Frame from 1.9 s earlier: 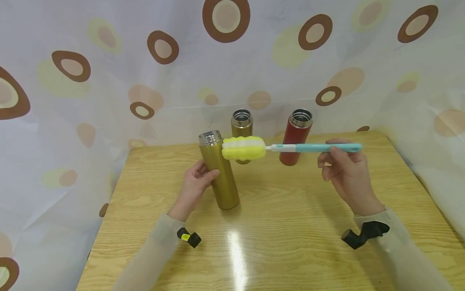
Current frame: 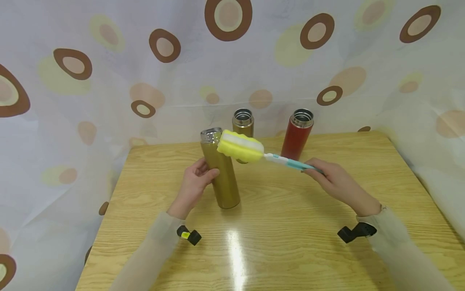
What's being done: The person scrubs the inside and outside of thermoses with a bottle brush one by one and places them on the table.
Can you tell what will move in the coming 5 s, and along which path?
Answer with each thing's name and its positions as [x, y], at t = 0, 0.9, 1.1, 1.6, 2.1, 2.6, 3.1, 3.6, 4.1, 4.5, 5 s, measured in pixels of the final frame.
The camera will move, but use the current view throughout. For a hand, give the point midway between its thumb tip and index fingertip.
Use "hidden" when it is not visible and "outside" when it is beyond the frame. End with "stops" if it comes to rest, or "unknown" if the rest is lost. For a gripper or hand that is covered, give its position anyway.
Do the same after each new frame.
gold thermos: [222, 171] [221, 169] [220, 168] [224, 169] [225, 171] [219, 166] [220, 167] [222, 170] [214, 163] [219, 164] [216, 160]
yellow sponge bottle brush with blue handle: [272, 158] [273, 166] [275, 176] [275, 171] [278, 153] [278, 187] [277, 168] [279, 158] [282, 182] [275, 156] [275, 161]
left hand: [224, 162] [221, 158] [221, 157] [224, 158] [226, 159] [222, 154] [221, 155] [222, 157] [216, 153] stops
right hand: [307, 171] [306, 173] [308, 176] [308, 174] [310, 167] [310, 181] [309, 175] [311, 172] [314, 182] [308, 176] [305, 181]

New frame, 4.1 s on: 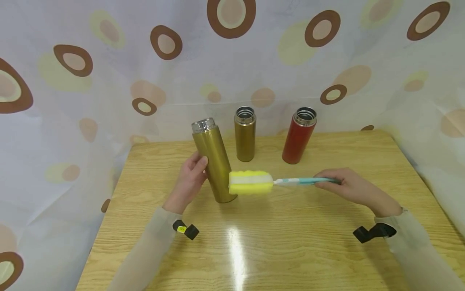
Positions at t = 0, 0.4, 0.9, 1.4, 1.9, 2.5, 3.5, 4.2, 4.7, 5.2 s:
yellow sponge bottle brush with blue handle: [284, 181] [278, 155] [277, 160] [271, 166] [269, 163] [279, 169] [276, 174] [268, 179] [268, 175] [262, 178]
left hand: [218, 152] [221, 156] [220, 154] [217, 151] [217, 151] [215, 150] [208, 144] [216, 146] [217, 149] [219, 147]
right hand: [317, 181] [311, 175] [307, 180] [301, 185] [300, 185] [310, 188] [308, 190] [305, 179] [306, 176] [302, 179]

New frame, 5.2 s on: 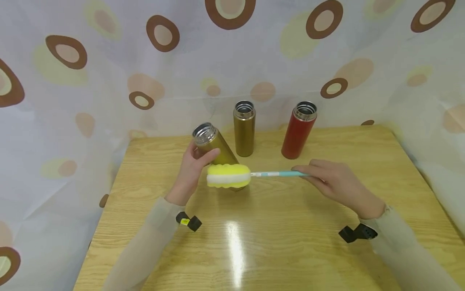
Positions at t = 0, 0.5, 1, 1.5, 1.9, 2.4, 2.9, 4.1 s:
gold thermos: [221, 156] [220, 156] [213, 154] [215, 152] [216, 152] [212, 151] [218, 156] [219, 152]
yellow sponge bottle brush with blue handle: [262, 174] [262, 172] [269, 171] [276, 154] [279, 154] [284, 164] [274, 158] [268, 166]
left hand: [218, 142] [216, 141] [211, 138] [209, 139] [211, 142] [208, 145] [213, 148] [216, 149]
right hand: [301, 175] [300, 175] [304, 172] [307, 167] [309, 166] [313, 169] [306, 167] [291, 197]

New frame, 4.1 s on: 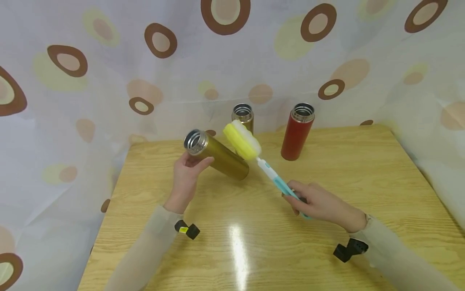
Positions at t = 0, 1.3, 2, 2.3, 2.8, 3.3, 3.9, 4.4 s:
yellow sponge bottle brush with blue handle: [267, 168] [270, 180] [267, 177] [272, 177] [267, 179] [269, 176] [272, 180] [289, 173]
right hand: [290, 198] [291, 208] [288, 206] [292, 205] [284, 205] [286, 202] [293, 207] [313, 201]

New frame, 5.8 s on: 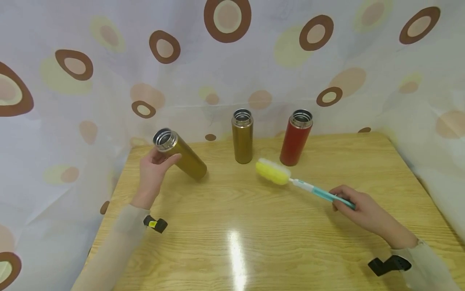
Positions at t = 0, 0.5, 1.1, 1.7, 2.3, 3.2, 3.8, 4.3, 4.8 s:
gold thermos: [182, 155] [160, 148] [149, 144] stops
left hand: [184, 148] [164, 139] [153, 136] [151, 134] [151, 134] [163, 158] [193, 164] [207, 168] [216, 170]
right hand: [333, 197] [333, 199] [333, 199] [332, 199] [333, 199] [336, 200] [337, 197] [338, 193] [340, 191]

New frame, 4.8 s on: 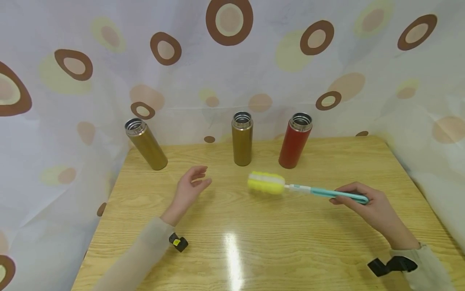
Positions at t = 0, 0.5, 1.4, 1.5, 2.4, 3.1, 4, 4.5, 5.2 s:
yellow sponge bottle brush with blue handle: [307, 189] [308, 186] [316, 181] [317, 181] [321, 177] stops
gold thermos: [243, 140] [243, 140] [243, 140] [243, 140] [243, 140] [243, 140] [242, 140] [238, 144] [239, 159]
left hand: [215, 172] [220, 169] [226, 149] [226, 147] [236, 138] [245, 134] [249, 133] [246, 138] [247, 155]
right hand: [339, 193] [342, 190] [348, 181] [348, 181] [354, 175] [355, 172] stops

